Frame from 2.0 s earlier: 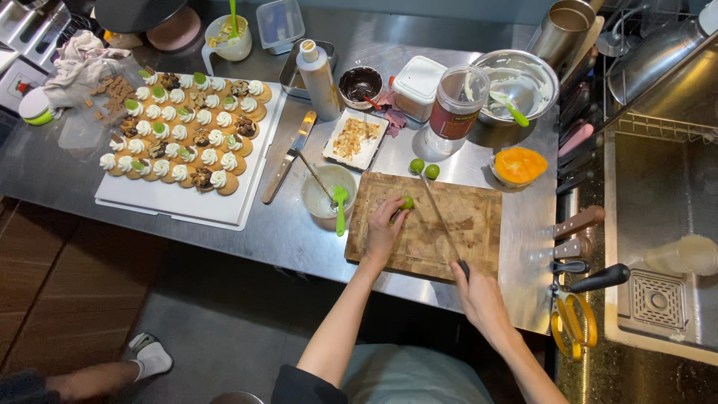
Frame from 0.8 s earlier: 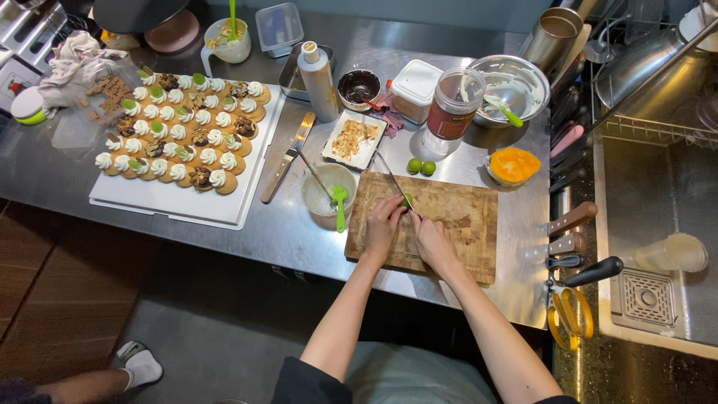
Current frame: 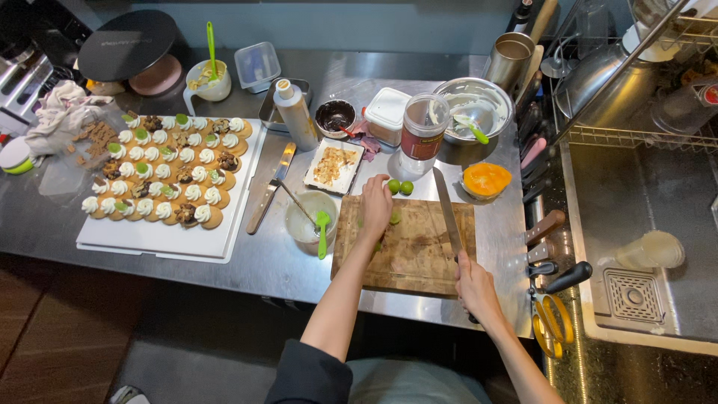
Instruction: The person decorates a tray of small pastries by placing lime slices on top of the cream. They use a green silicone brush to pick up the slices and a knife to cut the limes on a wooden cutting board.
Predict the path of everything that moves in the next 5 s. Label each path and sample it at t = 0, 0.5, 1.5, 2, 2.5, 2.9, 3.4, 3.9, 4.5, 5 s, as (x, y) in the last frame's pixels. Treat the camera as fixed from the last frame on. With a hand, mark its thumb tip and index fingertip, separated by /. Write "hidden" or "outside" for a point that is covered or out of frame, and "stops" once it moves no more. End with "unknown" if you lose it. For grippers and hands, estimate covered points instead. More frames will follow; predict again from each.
large black-handled knife: (453, 233) (459, 238) (439, 257) (432, 242) (477, 273) (448, 232) (467, 229) stops
green silicone brush: (322, 235) (322, 235) (322, 235) (322, 235) (322, 235) (322, 235) (328, 222) (314, 182) (313, 158) (320, 152)
small green lime: (393, 186) (408, 194) (424, 233) (426, 233) (432, 231) stops
thin lime slice: hidden hidden hidden hidden (408, 219) (371, 199) (265, 182) (277, 189) (290, 195) (294, 188)
left hand: (386, 187)/(388, 179) (414, 204)/(405, 187) (423, 239)/(422, 228) (425, 238)/(424, 226) (407, 229)/(400, 215) (360, 205)/(365, 192) (260, 183)/(261, 172) (271, 197)/(280, 181) (285, 202)/(291, 186) (290, 194)/(291, 180)
right hand: (463, 252)/(455, 283) (469, 261)/(463, 288) (449, 284)/(453, 297) (442, 262)/(447, 282) (473, 284)/(475, 296) (448, 264)/(466, 261) (327, 223)/(334, 214) (339, 174)/(336, 177) (324, 150)/(326, 159) (336, 141)/(333, 154)

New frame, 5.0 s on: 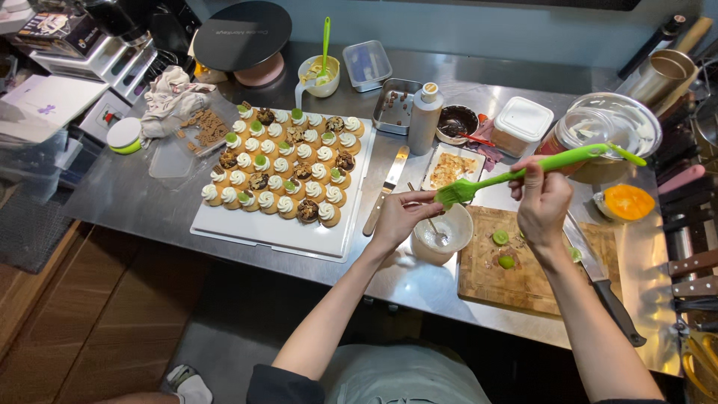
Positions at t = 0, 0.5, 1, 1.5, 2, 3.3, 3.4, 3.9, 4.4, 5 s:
green silicone brush: (522, 172) (491, 167) (420, 172) (384, 195) (440, 254) (436, 264) (437, 264) (423, 247) (429, 256) (429, 250)
thin lime slice: (444, 201) (429, 202) (366, 198) (307, 176) (278, 113) (312, 144) (301, 133) (306, 153) (325, 170) (324, 170)
left hand: (444, 207)/(437, 192) (431, 215)/(425, 196) (363, 209)/(363, 192) (303, 181)/(309, 170) (278, 115)/(280, 107) (313, 148)/(316, 143) (301, 136)/(304, 130) (305, 153)/(308, 148) (327, 169)/(328, 164) (326, 168)/(326, 164)
right hand: (531, 161)/(510, 171) (502, 148)/(486, 162) (438, 156)/(425, 166) (401, 184)/(390, 191) (464, 262)/(453, 256) (457, 277)/(446, 268) (456, 276)/(446, 267) (443, 257)/(433, 250) (449, 266)/(437, 256) (448, 260)/(440, 252)

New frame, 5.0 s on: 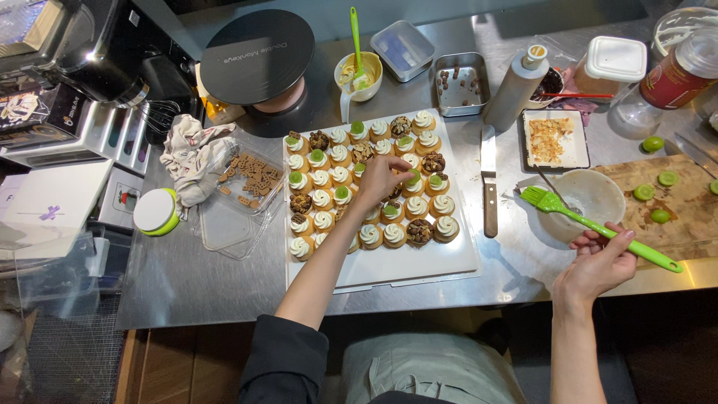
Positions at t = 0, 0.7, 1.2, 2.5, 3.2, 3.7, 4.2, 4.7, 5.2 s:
green silicone brush: (599, 229) (601, 229) (609, 232) (649, 208) outside outside (542, 224) (467, 237) (453, 246)
thin lime slice: (413, 176) (413, 175) (409, 157) hidden hidden hidden hidden hidden hidden
thin lime slice: (643, 192) (643, 192) (643, 192) (643, 192) (613, 188) (591, 185) (438, 235) (399, 272) (372, 270)
left hand: (416, 174)/(412, 170) (416, 173)/(413, 168) (412, 154)/(409, 148) (584, 162)/(581, 151) (625, 218)/(637, 215) (591, 186)/(588, 181) (440, 243)/(436, 229) (402, 280)/(397, 259) (371, 275)/(366, 254)
right hand: (632, 233)/(606, 227) (634, 234)/(608, 228) (643, 238)/(615, 231) (665, 205)/(648, 209) outside outside (563, 214)/(539, 219) (478, 220)/(464, 230) (465, 231)/(451, 240)

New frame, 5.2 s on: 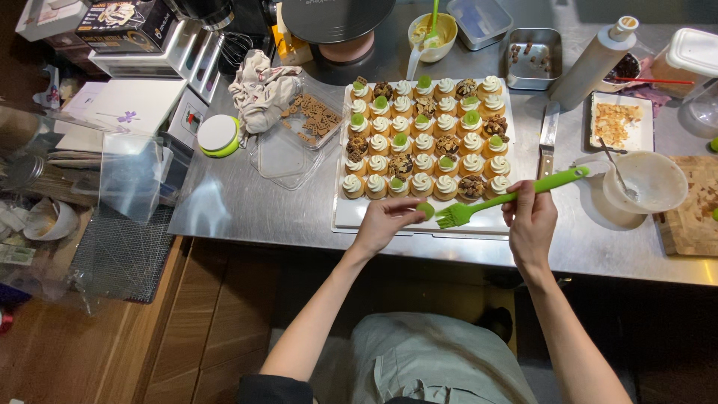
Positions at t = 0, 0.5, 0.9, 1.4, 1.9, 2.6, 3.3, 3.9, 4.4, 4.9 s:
green silicone brush: (513, 195) (589, 227) (624, 234) (631, 232) (638, 233) (655, 241) (671, 254) (693, 261) outside outside
thin lime slice: (425, 210) (344, 167) (355, 158) (374, 155) (391, 150) (446, 175) (497, 189) (495, 194) (490, 189) (490, 189)
left hand: (424, 214)/(420, 196) (344, 168)/(341, 157) (356, 161)/(352, 151) (378, 159)/(374, 153) (393, 155)/(391, 147) (448, 180)/(445, 172) (499, 191)/(496, 181) (498, 189)/(497, 177) (675, 231)/(688, 217) (690, 236)/(692, 235)
right hand: (530, 180)/(511, 191) (627, 228)/(598, 226) (663, 239)/(634, 237) (671, 239)/(642, 234) (678, 241)/(649, 237) (696, 250)/(665, 245) (711, 265)/(679, 257) outside/(703, 267) outside outside

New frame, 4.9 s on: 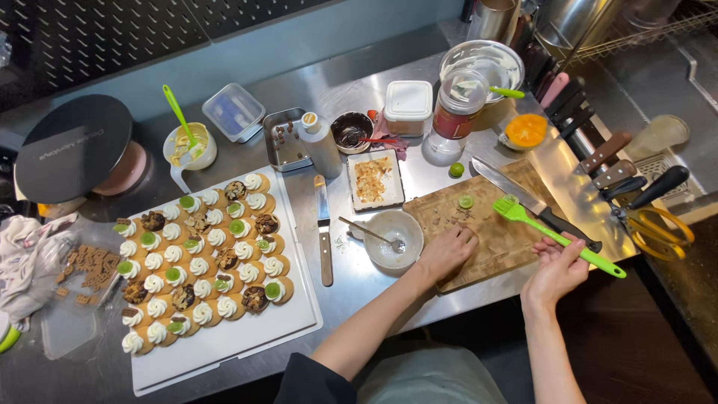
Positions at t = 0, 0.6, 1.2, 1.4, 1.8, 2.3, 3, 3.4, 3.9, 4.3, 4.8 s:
green silicone brush: (558, 237) (547, 209) (348, 217) (294, 254) (284, 268) (319, 288) (344, 298) (382, 290) (394, 280) (381, 281) (397, 302)
thin lime slice: hidden (449, 222) (298, 270) (259, 309) (137, 346) (116, 312) (142, 301) (120, 317) stops
left hand: (468, 244)/(470, 242) (449, 223)/(448, 216) (309, 278)/(304, 261) (270, 314)/(264, 296) (148, 350)/(143, 336) (124, 312)/(123, 306) (146, 302)/(148, 296) (48, 330)/(40, 315) (95, 369)/(95, 356) (95, 371)/(98, 355) (103, 366)/(104, 350)
right hand: (583, 241)/(565, 233) (576, 211)/(554, 207) (349, 205)/(346, 215) (289, 243)/(291, 251) (281, 261)/(282, 264) (333, 284)/(329, 282) (363, 299)/(358, 292) (415, 301)/(405, 297) (427, 297)/(417, 290) (406, 296)/(399, 285) (413, 318)/(408, 301)

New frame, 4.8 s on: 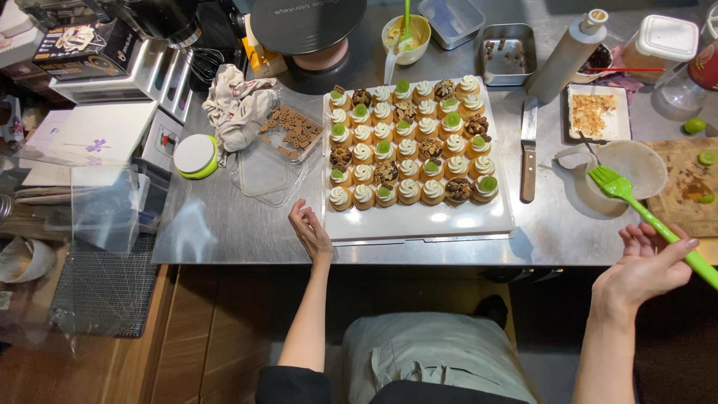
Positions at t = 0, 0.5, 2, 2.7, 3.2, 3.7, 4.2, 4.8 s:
green silicone brush: (656, 224) (611, 233) (604, 231) outside outside outside outside outside
lime end piece: (708, 157) (708, 157) (708, 157) (708, 157) (694, 157) (681, 157) (646, 168) hidden
left hand: (307, 212)/(301, 201) (313, 211)/(302, 194) (314, 213)/(301, 197) (671, 169)/(670, 153) (667, 179)/(671, 163) (696, 161)/(693, 151) outside outside
right hand: (692, 240)/(667, 228) (639, 243)/(618, 232) (634, 236)/(609, 226) outside outside outside outside outside

